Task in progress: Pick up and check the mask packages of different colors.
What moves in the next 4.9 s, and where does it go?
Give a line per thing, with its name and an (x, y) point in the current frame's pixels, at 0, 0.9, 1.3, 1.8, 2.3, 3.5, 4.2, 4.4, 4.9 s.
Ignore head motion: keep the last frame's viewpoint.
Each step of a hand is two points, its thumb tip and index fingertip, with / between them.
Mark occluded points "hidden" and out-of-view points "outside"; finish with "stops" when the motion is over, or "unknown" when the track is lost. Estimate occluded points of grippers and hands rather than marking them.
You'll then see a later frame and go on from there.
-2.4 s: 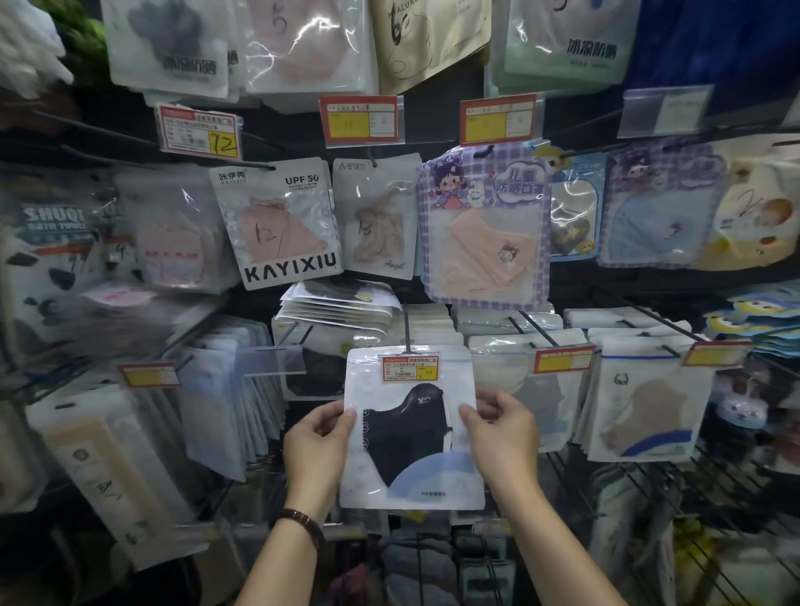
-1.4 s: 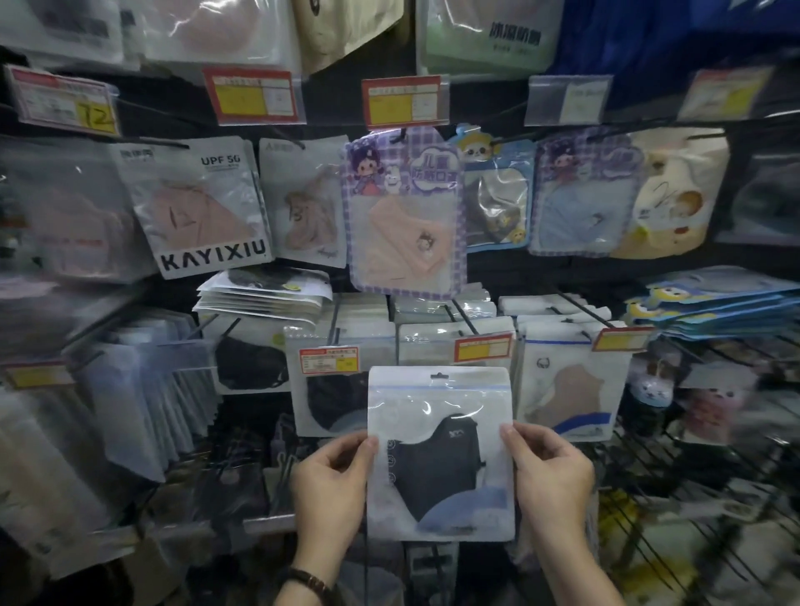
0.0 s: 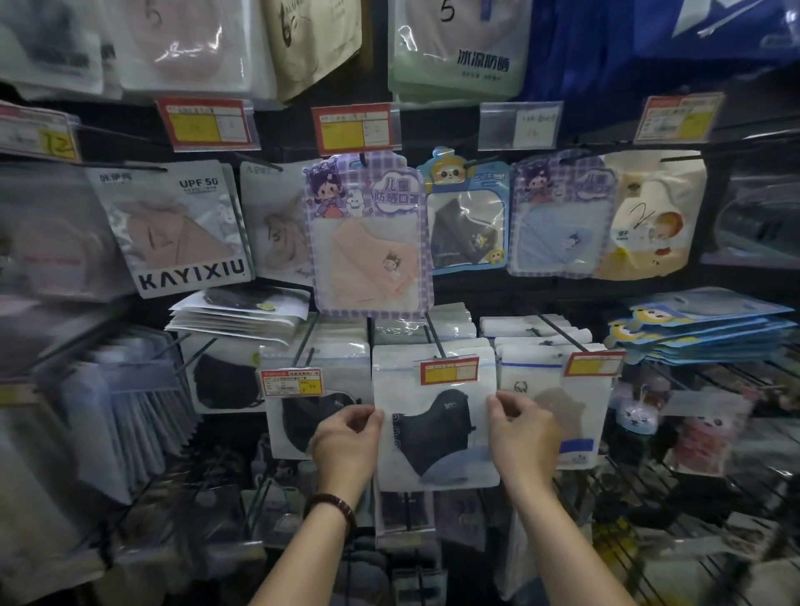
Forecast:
white package with black mask: (315, 402) (315, 402) (313, 401) (298, 431) (305, 466) (443, 441) (435, 416) (439, 405) (439, 405)
left hand: (379, 408)/(375, 410) (299, 418)/(272, 400) (301, 407)/(273, 393) (242, 410)/(244, 398) (238, 453)/(237, 448) (383, 421)/(375, 405) (377, 412)/(370, 405) (384, 428)/(381, 429) (621, 419)/(610, 413)
right hand: (494, 396)/(498, 392) (334, 424)/(362, 393) (322, 409)/(373, 387) (359, 409)/(360, 402) (372, 430)/(369, 426) (505, 413)/(515, 384) (482, 410)/(500, 377) (486, 429)/(498, 399) (640, 411)/(633, 411)

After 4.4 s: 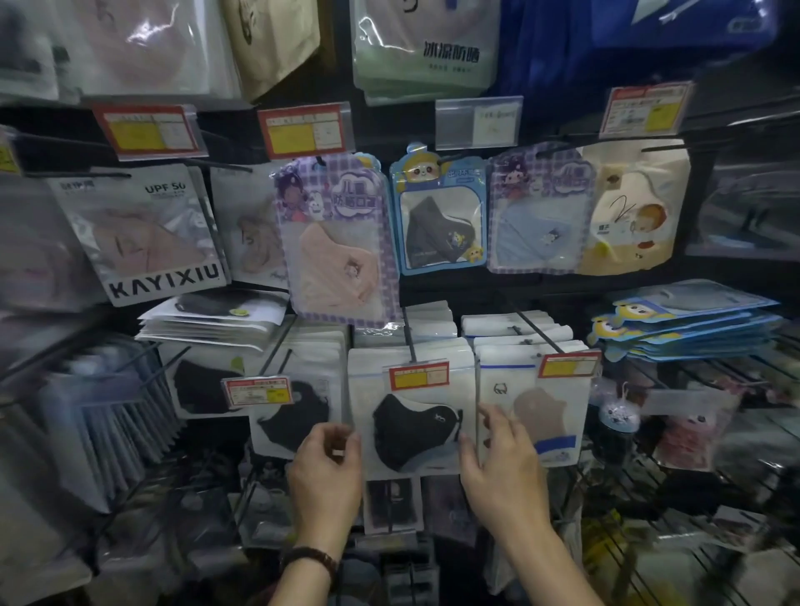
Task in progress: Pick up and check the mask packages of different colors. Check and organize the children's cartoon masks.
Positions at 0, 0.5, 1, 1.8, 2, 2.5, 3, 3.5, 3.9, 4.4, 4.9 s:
blue cartoon package with gray mask: (694, 299) (694, 299) (694, 299) (670, 303) (667, 307) (671, 304) (680, 284) (625, 331) (551, 307) (493, 302) (475, 276)
left hand: (361, 436)/(358, 437) (591, 428)/(580, 421) (691, 340)/(680, 327) (665, 334)/(668, 315) (653, 324)/(670, 308) (649, 309)/(664, 298) (649, 273)/(684, 255) (616, 263)/(626, 250) (525, 241)/(536, 240) (450, 245)/(459, 233) (441, 214)/(416, 191)
right hand: (464, 435)/(477, 403) (612, 418)/(606, 417) (789, 362)/(789, 352) (725, 316)/(714, 294) (722, 315)/(714, 296) (735, 305)/(727, 290) (773, 292)/(756, 286) (633, 250)/(613, 260) (595, 229)/(600, 231) (544, 219)/(542, 219) (527, 198)/(522, 199)

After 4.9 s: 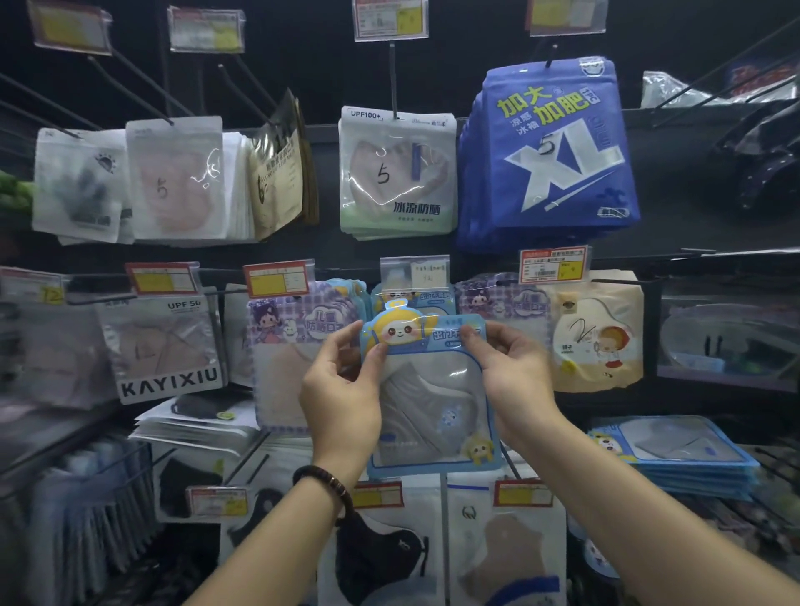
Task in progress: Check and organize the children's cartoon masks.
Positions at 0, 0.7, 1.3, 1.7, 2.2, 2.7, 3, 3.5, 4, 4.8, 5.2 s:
blue cartoon package with gray mask: (429, 392) (420, 354) (420, 350) (413, 344) stops
blue cartoon package with gray mask: (669, 441) (669, 441) (669, 441) (669, 441) (669, 441) (671, 439) (669, 440) (677, 436) (663, 393) (586, 460) (532, 438)
left hand: (382, 343)/(362, 323) (377, 305)/(356, 287) (410, 373)/(396, 332) (439, 389)/(438, 369) (640, 453)/(634, 434) (656, 477)/(635, 434) (647, 469)/(634, 441) (615, 436)/(631, 431) (635, 392)/(606, 393) (543, 395)/(544, 386) (487, 376)/(482, 365)
right hand: (463, 327)/(461, 328) (453, 291)/(455, 294) (449, 295)/(450, 304) (470, 303)/(467, 306) (687, 445)/(680, 434) (700, 464)/(701, 441) (696, 461)/(699, 443) (720, 452)/(704, 429) (744, 421)/(719, 395) (597, 376)/(603, 360) (562, 364)/(562, 357)

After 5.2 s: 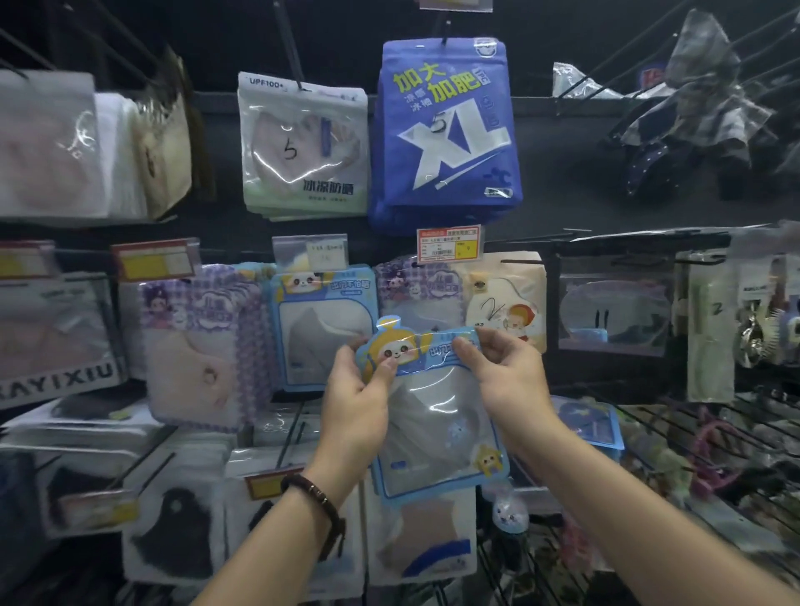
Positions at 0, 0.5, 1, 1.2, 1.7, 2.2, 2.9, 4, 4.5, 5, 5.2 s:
blue cartoon package with gray mask: (431, 412) (368, 394) (319, 353) (316, 340) (319, 338) (317, 331) stops
blue cartoon package with navy mask: (585, 422) (585, 422) (585, 422) (585, 422) (585, 422) (585, 422) (585, 422) (562, 398) (542, 367) (514, 407) (491, 409)
left hand: (386, 355)/(381, 345) (325, 332)/(315, 316) (280, 338)/(270, 304) (280, 335)/(266, 294) (286, 334)/(269, 292) (296, 356)/(275, 314) (535, 430)/(542, 409) (518, 397)/(547, 380) (497, 346)/(494, 357) (471, 351)/(475, 357) (452, 347)/(448, 348)
right hand: (457, 340)/(458, 333) (402, 325)/(399, 321) (357, 290)/(356, 288) (353, 278)/(358, 272) (356, 276)/(370, 267) (374, 293)/(383, 288) (582, 439)/(584, 419) (593, 413)/(570, 377) (597, 403)/(577, 367) (518, 334)/(527, 337) (496, 330)/(492, 338)

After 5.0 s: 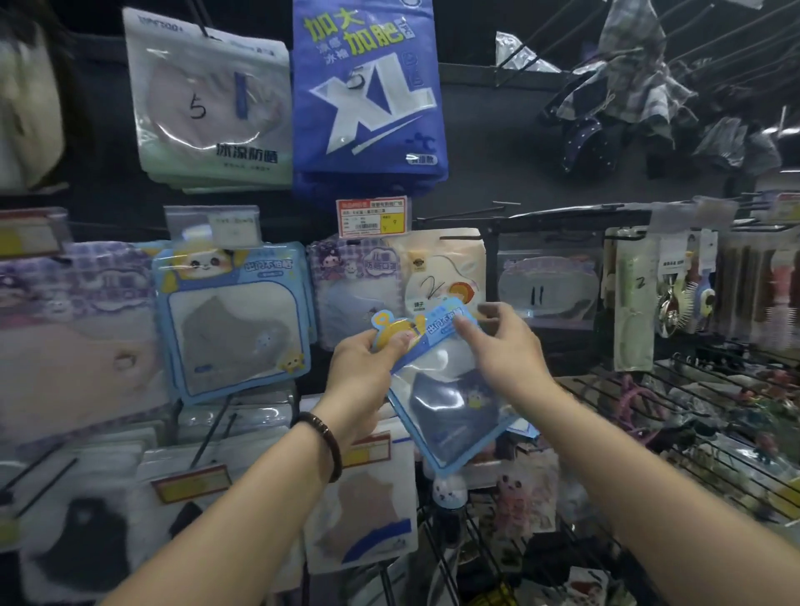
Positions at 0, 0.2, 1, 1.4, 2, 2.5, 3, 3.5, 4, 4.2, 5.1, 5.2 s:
blue cartoon package with navy mask: (450, 387) (426, 391) (296, 372) (245, 341) (244, 321) (246, 319) (248, 326) (252, 320) (245, 316) (234, 317) stops
left hand: (408, 332)/(413, 338) (387, 328)/(384, 329) (218, 303)/(228, 304) (157, 278)/(170, 282) (160, 247)/(161, 239) (160, 244)/(159, 242) (161, 249)/(158, 245) (175, 268)/(165, 258) (280, 369)/(271, 346) (380, 381)/(379, 372) (454, 421)/(482, 392) (452, 416)/(481, 390)
right hand: (456, 313)/(466, 316) (433, 309)/(429, 318) (325, 294)/(316, 300) (273, 263)/(262, 272) (271, 243)/(269, 258) (273, 241)/(267, 254) (271, 244)/(266, 257) (273, 250)/(289, 264) (348, 338)/(360, 343) (440, 371)/(447, 376) (506, 437)/(515, 403) (506, 434)/(515, 400)

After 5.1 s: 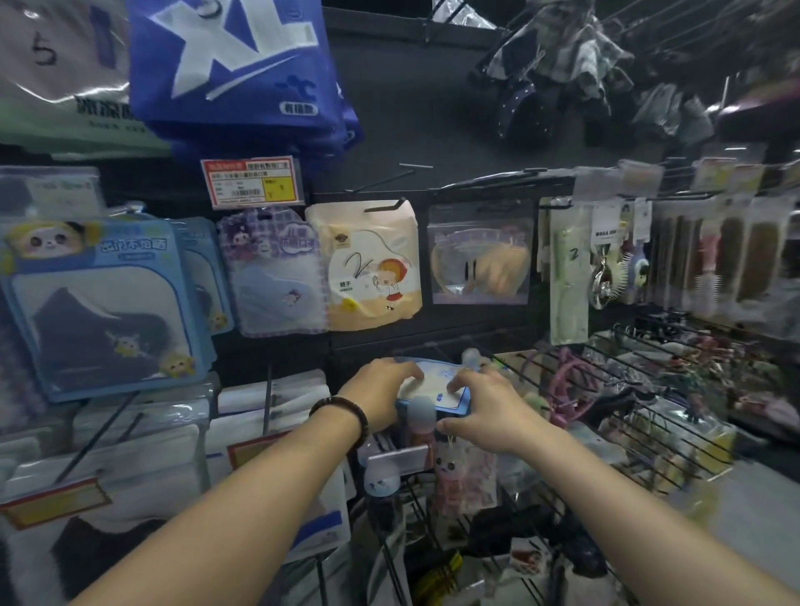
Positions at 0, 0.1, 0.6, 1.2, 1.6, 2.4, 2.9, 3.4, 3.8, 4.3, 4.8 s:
blue cartoon package with cream mask: (432, 385) (432, 384) (412, 355) (318, 364) (298, 386) (74, 365) outside (42, 312) (65, 317) (41, 312) (29, 319)
left hand: (387, 407)/(418, 375) (385, 402)/(417, 373) (398, 354)/(397, 321) (325, 337)/(334, 326) (296, 326)/(294, 312) (84, 270)/(69, 273) outside (12, 287)/outside (54, 312)/(10, 253) (15, 347)/outside outside
right hand: (437, 421)/(450, 384) (437, 418)/(449, 382) (464, 362)/(453, 342) (382, 412)/(391, 373) (352, 286)/(372, 269) (211, 257)/(209, 251) (144, 224)/(137, 217) (160, 221)/(162, 223) (162, 228)/(168, 230) (127, 262)/(142, 239) outside

